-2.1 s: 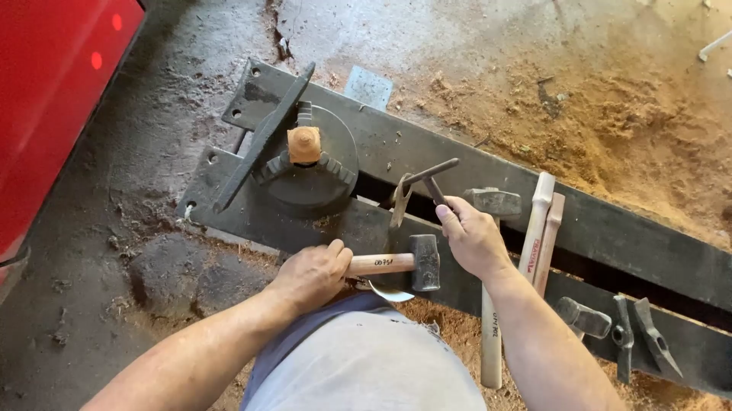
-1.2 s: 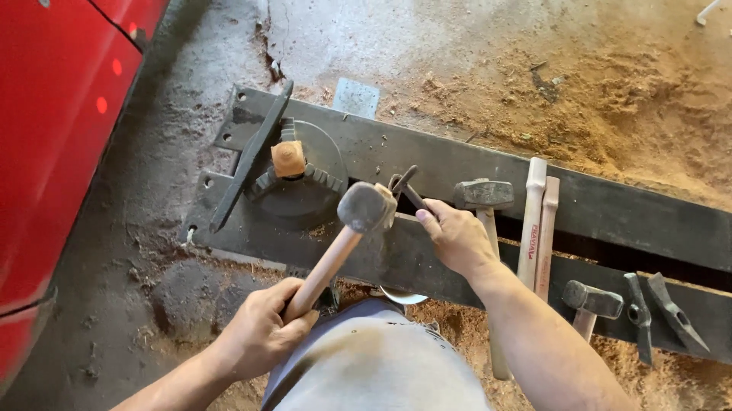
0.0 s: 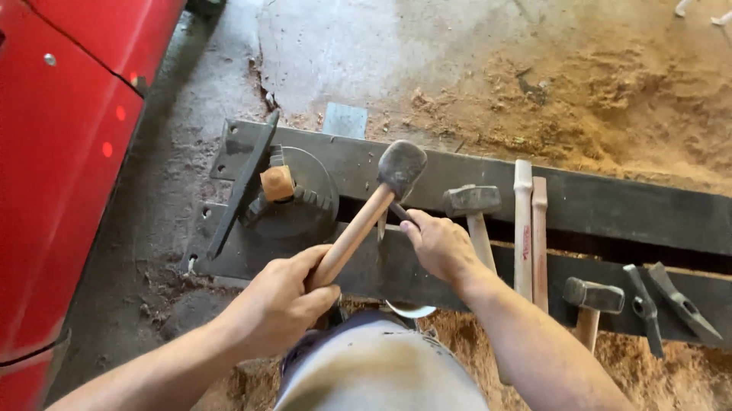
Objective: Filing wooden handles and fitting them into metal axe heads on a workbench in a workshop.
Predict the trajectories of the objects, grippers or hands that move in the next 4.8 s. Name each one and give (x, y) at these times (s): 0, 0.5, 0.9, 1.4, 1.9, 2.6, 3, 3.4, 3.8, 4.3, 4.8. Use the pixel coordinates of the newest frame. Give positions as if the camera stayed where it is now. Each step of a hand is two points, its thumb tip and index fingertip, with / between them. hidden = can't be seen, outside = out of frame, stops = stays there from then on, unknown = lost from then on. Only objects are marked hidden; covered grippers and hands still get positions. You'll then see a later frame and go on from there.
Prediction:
short sledgehammer with wooden handle: (361, 223) (361, 216) (355, 221) (327, 234) (303, 270) (263, 319) (263, 343) (294, 320) (336, 289) (350, 270) (345, 273)
metal T-handle chuck key: (400, 213) (399, 207) (397, 208) (424, 193) (419, 206) (427, 225) stops
axe with pale wooden handle: (382, 225) (382, 225) (382, 225) (382, 225) (382, 225) (336, 210) (343, 213) (396, 225) (469, 281) (530, 320) outside
left hand: (331, 291)/(347, 272) (333, 278)/(348, 252) (330, 292)/(345, 257) (307, 306)/(316, 270) (285, 336)/(292, 300) (250, 387)/(258, 344) (243, 402)/(252, 353) (250, 374)/(264, 324) (300, 313)/(314, 282) (330, 283)/(339, 257) (479, 404)/(490, 361)
right hand: (404, 221)/(404, 217) (406, 216)/(403, 216) (404, 217)/(406, 214) (426, 206)/(426, 200) (419, 222)/(426, 203) (336, 221)/(352, 217) (366, 221)/(368, 203) (447, 251)/(450, 223) (537, 360)/(539, 326) outside/(613, 403) outside

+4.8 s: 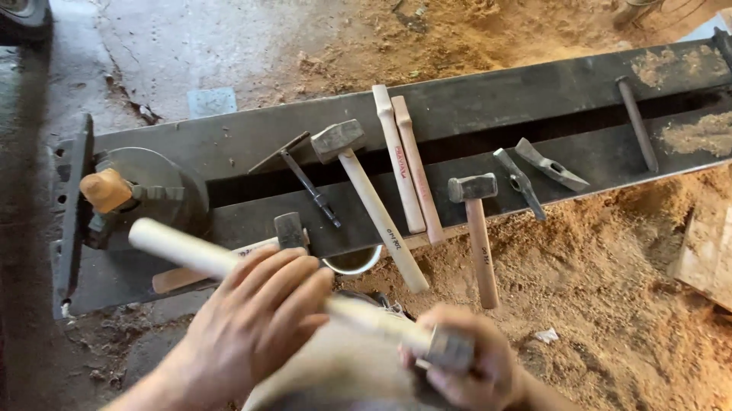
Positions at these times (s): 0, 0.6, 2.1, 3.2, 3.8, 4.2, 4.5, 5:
axe with pale wooden handle: (337, 306) (239, 388) (228, 396) (377, 338) (403, 328) (357, 323) (315, 336) (234, 368)
left hand: (329, 319)/(327, 275) (277, 407)/(262, 392) (256, 409)/(244, 400) (304, 324)/(305, 312) (364, 361)/(350, 342) (316, 360)/(311, 338) (278, 366)/(268, 350) (223, 393)/(229, 373)
right hand: (434, 367)/(417, 330) outside/(329, 408) outside/(289, 404) (470, 374)/(456, 313) (472, 299)/(487, 231) (443, 294)/(452, 250) (410, 315)/(435, 252) (339, 353)/(367, 270)

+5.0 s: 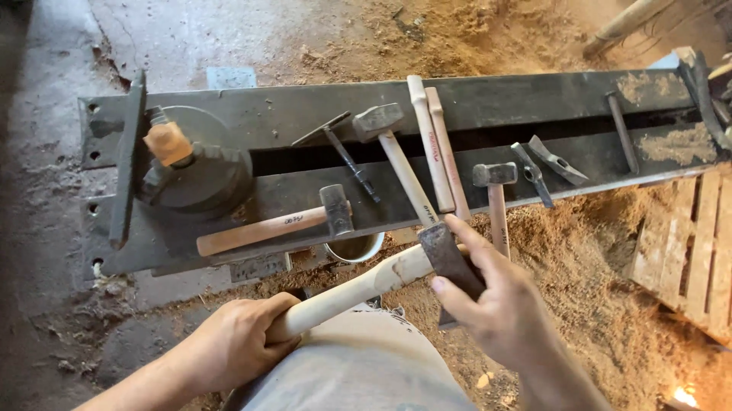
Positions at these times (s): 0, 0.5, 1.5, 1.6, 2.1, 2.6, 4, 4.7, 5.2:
axe with pale wooden handle: (343, 297) (333, 293) (319, 309) (305, 312) (308, 334) (268, 361) (277, 386) (265, 367) (265, 347)
left hand: (297, 339)/(298, 323) (264, 362)/(282, 344) (301, 348)/(279, 332) (305, 346)/(295, 320) (311, 353)/(316, 345) (301, 390)/(279, 377) (300, 402)/(278, 392) (307, 389)/(278, 373) (294, 354)/(279, 353)
right hand: (439, 284)/(451, 219) (492, 304)/(463, 241) (370, 293)/(352, 290) (340, 317)/(332, 318) (323, 354)/(324, 304) (339, 393)/(317, 374) (329, 396)/(295, 397) (331, 379)/(290, 372) (293, 371)/(287, 281)

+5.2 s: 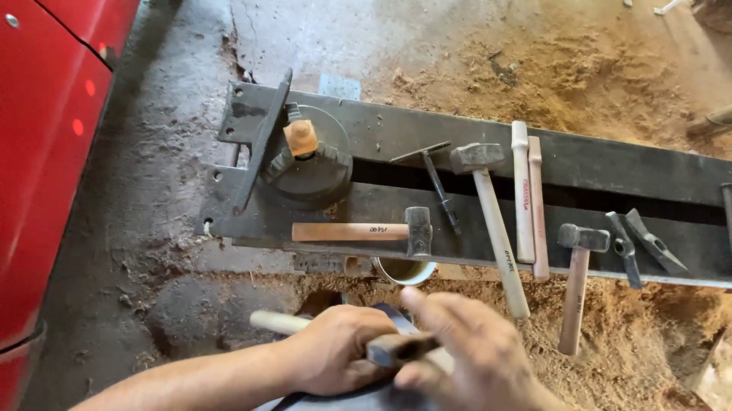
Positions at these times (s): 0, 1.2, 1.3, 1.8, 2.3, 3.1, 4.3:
metal T-handle chuck key: (437, 184) (486, 293) (466, 305) (453, 317) (433, 312) (424, 309) (428, 294)
axe with pale wooden handle: (372, 348) (349, 309) (351, 306) (347, 306) (347, 313) (361, 314) (354, 322)
left hand: (388, 363)/(374, 357) (375, 303)/(362, 307) (377, 301)/(365, 302) (377, 309)/(364, 305) (374, 314)/(364, 309) (392, 304)/(394, 275) (392, 319)/(392, 292)
right hand: (405, 380)/(412, 293) (489, 311)/(472, 306) (478, 322)/(456, 311) (460, 334)/(441, 323) (444, 326)/(428, 311) (434, 323)/(428, 318) (438, 308)/(426, 300)

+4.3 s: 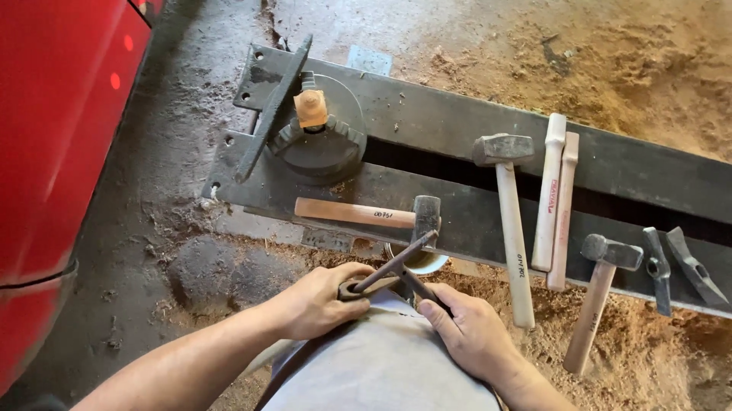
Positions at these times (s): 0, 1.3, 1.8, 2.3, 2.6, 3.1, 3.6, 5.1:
metal T-handle chuck key: (416, 285) (470, 283) (470, 293) (478, 216) (454, 175) (441, 150) (440, 144) (441, 152)
axe with pale wooden handle: (332, 303) (402, 319) (380, 309) (327, 320) (311, 328) (315, 330) (307, 330) (328, 337)
left hand: (370, 305)/(378, 277) (422, 306)/(425, 286) (398, 327)/(389, 321) (343, 325)/(332, 338) (329, 331)/(330, 332) (330, 332)/(334, 324) (325, 334)/(331, 318) (360, 345)/(342, 340)
right hand: (423, 301)/(415, 290) (460, 300)/(448, 305) (459, 313)/(444, 308) (471, 231)/(465, 240) (452, 192)/(447, 191) (442, 167)/(442, 156) (440, 176)/(440, 167) (395, 392)/(367, 359)

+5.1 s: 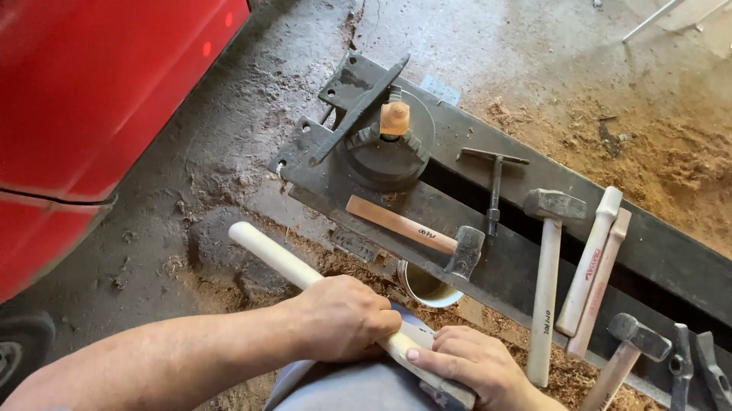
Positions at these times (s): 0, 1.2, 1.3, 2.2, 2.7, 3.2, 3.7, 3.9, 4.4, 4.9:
axe with pale wooden handle: (366, 322) (376, 329) (376, 329) (382, 322) (383, 321) (401, 317) (438, 313) (470, 340) (582, 356) (606, 278)
left hand: (387, 341)/(372, 331) (395, 342)/(380, 339) (395, 341)/(380, 337) (390, 345)/(385, 336) (394, 339)/(387, 335) (368, 305)/(363, 296) (391, 303)/(383, 296) (411, 311)/(414, 298) (521, 306)/(539, 282) (435, 260)/(445, 235)
right hand: (430, 388)/(407, 351) outside/(409, 358) outside/(411, 355) (435, 398)/(414, 358) (435, 390)/(417, 356) (456, 384)/(445, 323) (529, 404)/(497, 371) outside/(511, 390) outside (630, 350)/(634, 298)

